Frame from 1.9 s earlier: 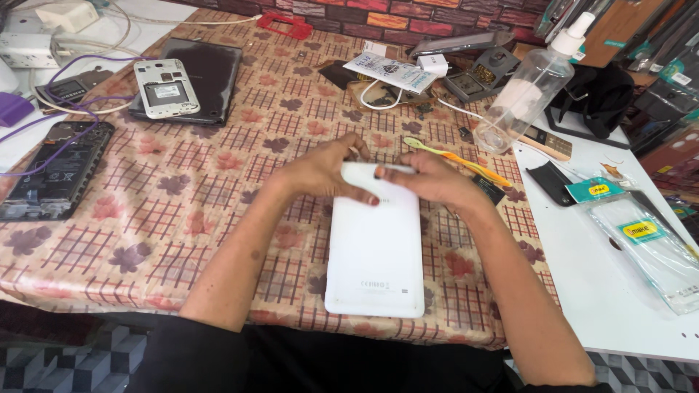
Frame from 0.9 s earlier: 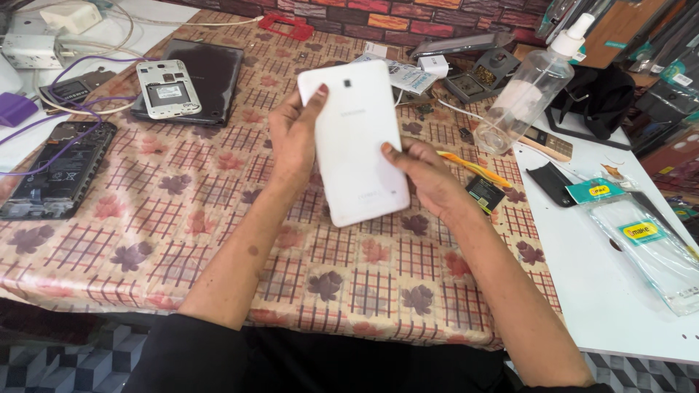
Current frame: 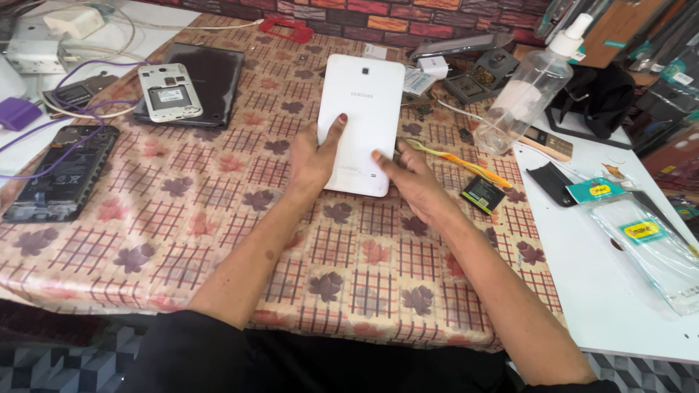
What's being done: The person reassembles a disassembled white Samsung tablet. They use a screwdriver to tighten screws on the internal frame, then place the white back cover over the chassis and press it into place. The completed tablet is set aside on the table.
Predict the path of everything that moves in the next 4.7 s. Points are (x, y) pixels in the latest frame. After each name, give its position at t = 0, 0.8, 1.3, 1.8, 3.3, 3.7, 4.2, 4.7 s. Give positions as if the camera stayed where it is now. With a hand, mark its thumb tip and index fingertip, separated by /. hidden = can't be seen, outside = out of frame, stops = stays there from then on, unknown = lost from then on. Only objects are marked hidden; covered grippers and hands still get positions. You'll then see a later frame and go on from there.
white Samsung tablet: (359, 124) (362, 110) (341, 134) (337, 130) (277, 142) (281, 141) (296, 119) (335, 117)
left hand: (344, 118)/(341, 134) (346, 109)/(338, 118) (295, 71)/(314, 78) (294, 70)/(311, 79) (232, 84)/(264, 118) (231, 82)/(266, 118) (207, 95)/(233, 92) (330, 132)/(317, 110)
right hand: (371, 159)/(372, 139) (362, 180)/(364, 141) (368, 204)/(359, 155) (363, 203)/(356, 157) (312, 195)/(338, 187) (316, 197)/(337, 194) (359, 169)/(360, 163) (377, 151)/(376, 171)

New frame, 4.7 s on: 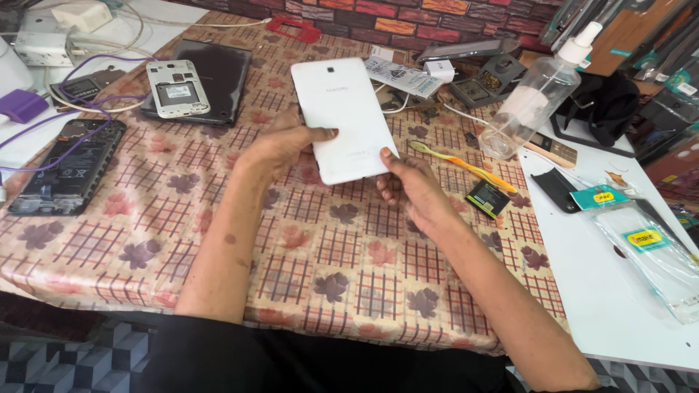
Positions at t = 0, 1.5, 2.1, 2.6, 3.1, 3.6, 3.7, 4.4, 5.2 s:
white Samsung tablet: (343, 119) (109, 85) (114, 83) stops
opened black smartphone: (69, 167) (69, 167) (69, 167) (61, 173) (136, 184) (319, 209) (350, 215) (361, 226) (360, 228)
small phone circuit board: (94, 130) (94, 130) hidden hidden hidden (363, 210) (388, 217) (400, 221) (401, 216)
left hand: (337, 134)/(323, 112) (186, 115)/(129, 107) (179, 157)/(113, 144) (128, 151)/(71, 115) (196, 174)/(122, 129) (349, 238)/(340, 174) (372, 248)/(367, 183) (384, 250)/(393, 171) (382, 252)/(380, 201)
right hand: (383, 154)/(381, 173) (358, 181)/(351, 169) (358, 191)/(349, 176) (355, 197)/(346, 180) (354, 200)/(343, 183) (374, 198)/(362, 187) (385, 201)/(379, 189) (412, 196)/(403, 195) (407, 202)/(409, 190)

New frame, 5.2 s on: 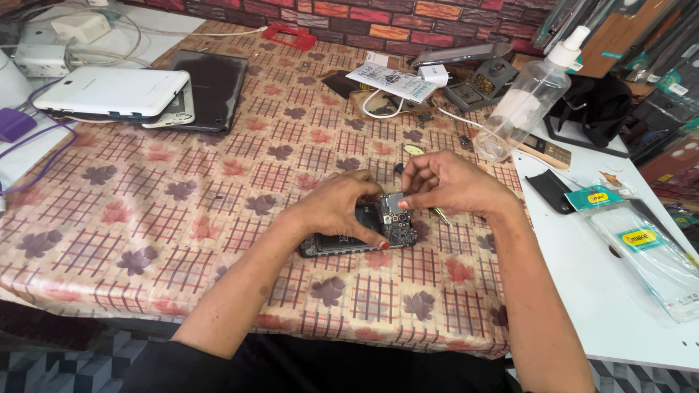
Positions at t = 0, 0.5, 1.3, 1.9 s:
opened black smartphone: (356, 230) (315, 244) (306, 243) (306, 243)
yellow-orange toothbrush: (437, 159) (437, 159) (449, 163) (429, 195)
left hand: (379, 254)/(377, 203) (346, 257)/(357, 220) (393, 241)/(399, 166) (383, 237)/(382, 149)
right hand: (403, 204)/(405, 192) (407, 199)/(400, 191) (451, 166)/(440, 154) (436, 194)/(424, 187)

